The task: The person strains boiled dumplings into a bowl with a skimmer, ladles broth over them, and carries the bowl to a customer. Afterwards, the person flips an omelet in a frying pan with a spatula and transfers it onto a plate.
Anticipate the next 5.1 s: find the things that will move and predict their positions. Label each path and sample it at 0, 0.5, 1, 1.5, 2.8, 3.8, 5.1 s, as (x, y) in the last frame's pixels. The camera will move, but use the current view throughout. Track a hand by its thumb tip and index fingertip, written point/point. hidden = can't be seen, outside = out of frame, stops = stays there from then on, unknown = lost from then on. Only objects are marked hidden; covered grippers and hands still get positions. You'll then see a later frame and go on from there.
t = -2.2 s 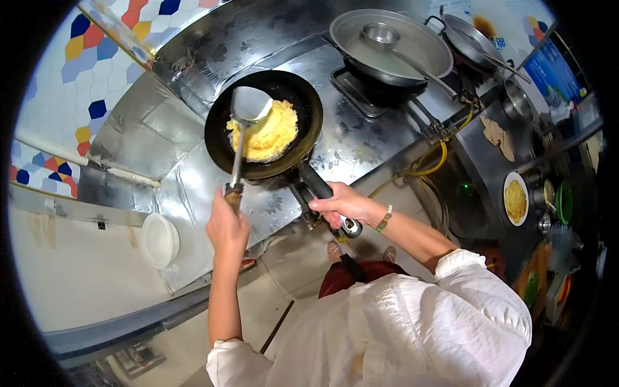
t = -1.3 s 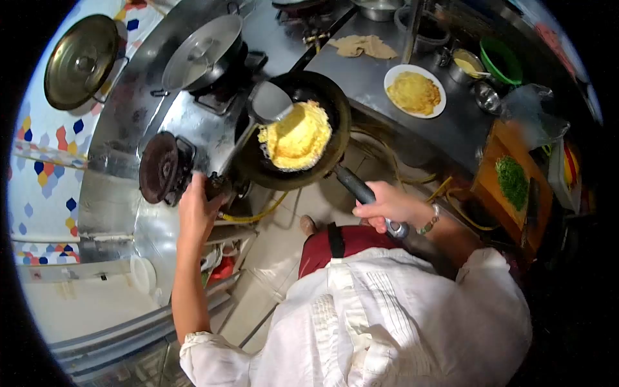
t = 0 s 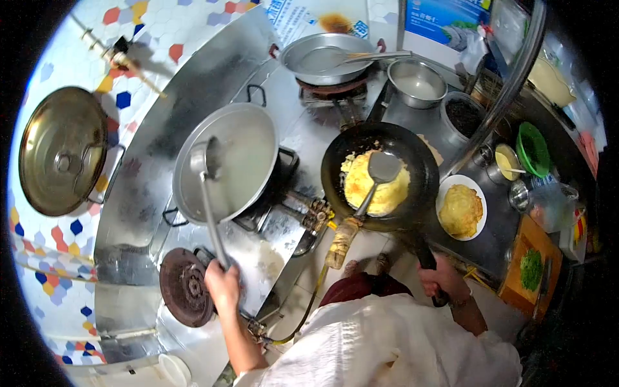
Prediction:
black frying pan: (380, 176) (394, 146) (388, 154) (391, 152) (366, 161) (390, 180) (453, 284)
metal spatula with wrapped handle: (366, 204) (366, 204) (366, 204) (366, 204) (366, 204) (366, 204) (335, 291)
yellow omelet: (375, 184) (392, 151) (382, 159) (381, 157) (360, 165) (386, 185) (454, 287)
long-handled steel ladle: (207, 184) (248, 74) (329, 64) (337, 58) stops
brass-colored pot lid: (63, 151) (63, 151) (63, 151) (62, 151) (226, 166) stops
left hand: (232, 267)/(226, 266) (271, 142)/(277, 142) (341, 73)/(336, 82) (69, 154)/(53, 158) (206, 151)/(206, 142) (329, 213)/(314, 198) (373, 353)/(370, 339)
right hand: (421, 271)/(423, 266) (443, 231)/(444, 229) (442, 224)/(436, 241) (431, 238)/(420, 247) (394, 267)/(398, 259) (409, 284)/(413, 278) (472, 333)/(475, 330)

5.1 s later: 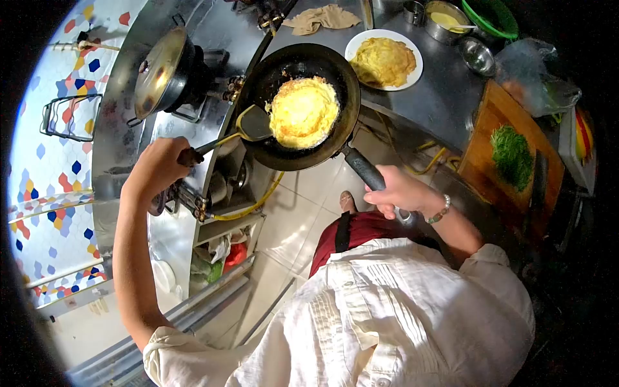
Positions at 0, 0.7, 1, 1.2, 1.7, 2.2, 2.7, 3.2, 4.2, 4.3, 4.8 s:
black frying pan: (297, 107) (285, 114) (274, 125) (275, 135) (271, 139) (260, 138) (270, 132) (298, 133) (440, 165) (444, 166) (454, 160)
metal spatula with wrapped handle: (219, 142) (226, 174) (253, 170) (261, 171) (269, 169) (230, 170) (218, 166) (221, 143) (357, 32) (360, 32) (344, 69)
yellow omelet: (304, 113) (295, 120) (302, 116) (312, 117) (314, 114) (277, 99) (264, 105) (275, 93) (400, 29) (401, 27) (380, 55)
left hand: (183, 169)/(184, 155) (196, 214)/(192, 194) (235, 219)/(231, 203) (246, 221)/(242, 206) (254, 217)/(252, 204) (220, 227)/(215, 212) (201, 225)/(197, 210) (191, 205)/(190, 187) (329, 52)/(329, 46) (331, 51)/(332, 45) (326, 83)/(325, 82)
right hand: (367, 199)/(375, 197) (376, 202)/(379, 194) (389, 204)/(391, 190) (392, 205)/(396, 193) (389, 214)/(389, 199) (355, 225)/(361, 214) (337, 225)/(347, 224) (341, 228)/(353, 234) (416, 289)/(422, 284) (417, 289)/(423, 283) (426, 286)/(432, 280)

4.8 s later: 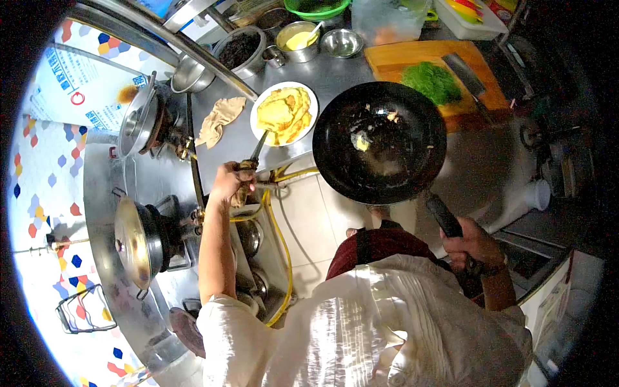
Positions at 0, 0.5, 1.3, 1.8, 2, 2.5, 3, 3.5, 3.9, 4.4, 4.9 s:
black frying pan: (379, 142) (372, 143) (380, 147) (382, 147) (376, 145) (349, 145) (336, 129) (331, 143) (323, 149) (318, 166) (328, 180)
metal spatula with wrapped handle: (259, 148) (251, 138) (243, 149) (248, 166) (263, 164) (278, 174) (273, 158) (275, 137) (278, 181) (295, 211) (309, 205)
left hand: (253, 172)/(252, 171) (245, 152)/(240, 154) (232, 159)/(223, 165) (233, 208)/(230, 208) (246, 228)/(238, 211) (260, 205)/(252, 198) (260, 185)/(254, 172) (269, 166)/(268, 161) (263, 215)/(255, 217) (281, 261)/(271, 253) (309, 261)/(298, 256)
right hand: (444, 244)/(445, 236) (440, 241)/(441, 234) (445, 240)/(445, 234) (444, 238)/(444, 234) (438, 237)/(438, 232) (422, 225)/(424, 219) (435, 175)/(432, 168) (433, 165)/(431, 161) (431, 167)/(426, 161) (437, 168)/(429, 164) (438, 174)/(433, 167)

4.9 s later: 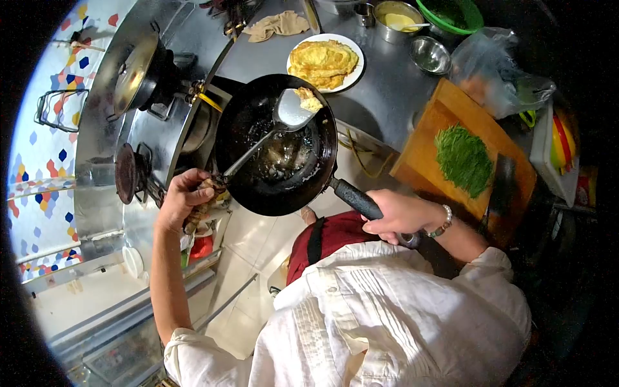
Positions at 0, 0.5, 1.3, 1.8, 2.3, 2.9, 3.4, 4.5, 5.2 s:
black frying pan: (276, 145) (282, 119) (269, 120) (264, 123) (261, 129) (269, 120) (261, 116) (116, 176) (121, 176)
metal spatula with wrapped handle: (251, 151) (261, 74) (276, 74) (200, 122) (211, 118) (277, 65) (213, 91) (63, 231) (78, 221)
left hand: (213, 191)/(210, 181) (230, 137)/(221, 120) (261, 128)/(260, 109) (195, 172)/(195, 162) (210, 170)/(211, 165) (259, 117)/(260, 101) (255, 134)/(250, 125) (112, 235)/(110, 233) (122, 238)/(114, 231)
right hand: (366, 231)/(370, 221) (358, 189)/(364, 186) (350, 184)/(354, 180) (351, 189)/(353, 182) (354, 194)/(354, 184) (350, 185)/(351, 180) (334, 188)/(336, 180) (116, 202)/(118, 200) (117, 198)/(122, 203)

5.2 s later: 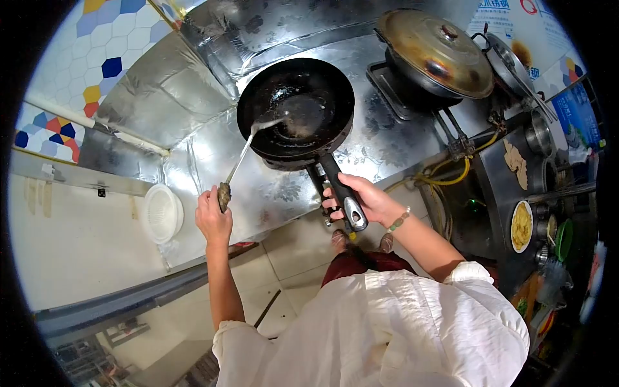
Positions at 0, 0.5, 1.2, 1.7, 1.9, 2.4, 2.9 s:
metal spatula with wrapped handle: (243, 153) (229, 155) (256, 167) (395, 271) stops
left hand: (220, 206)/(216, 187) (221, 200)/(212, 185) (227, 205)/(204, 198) (323, 253)/(303, 247) (376, 276)/(365, 266) (405, 299)/(402, 286) (395, 316)/(390, 309)
right hand: (340, 175)/(331, 185) (335, 187)/(327, 192) (367, 188)/(353, 196) (468, 251)/(456, 256) (493, 277)/(486, 279) (489, 299)/(487, 296) (488, 318)/(486, 312)

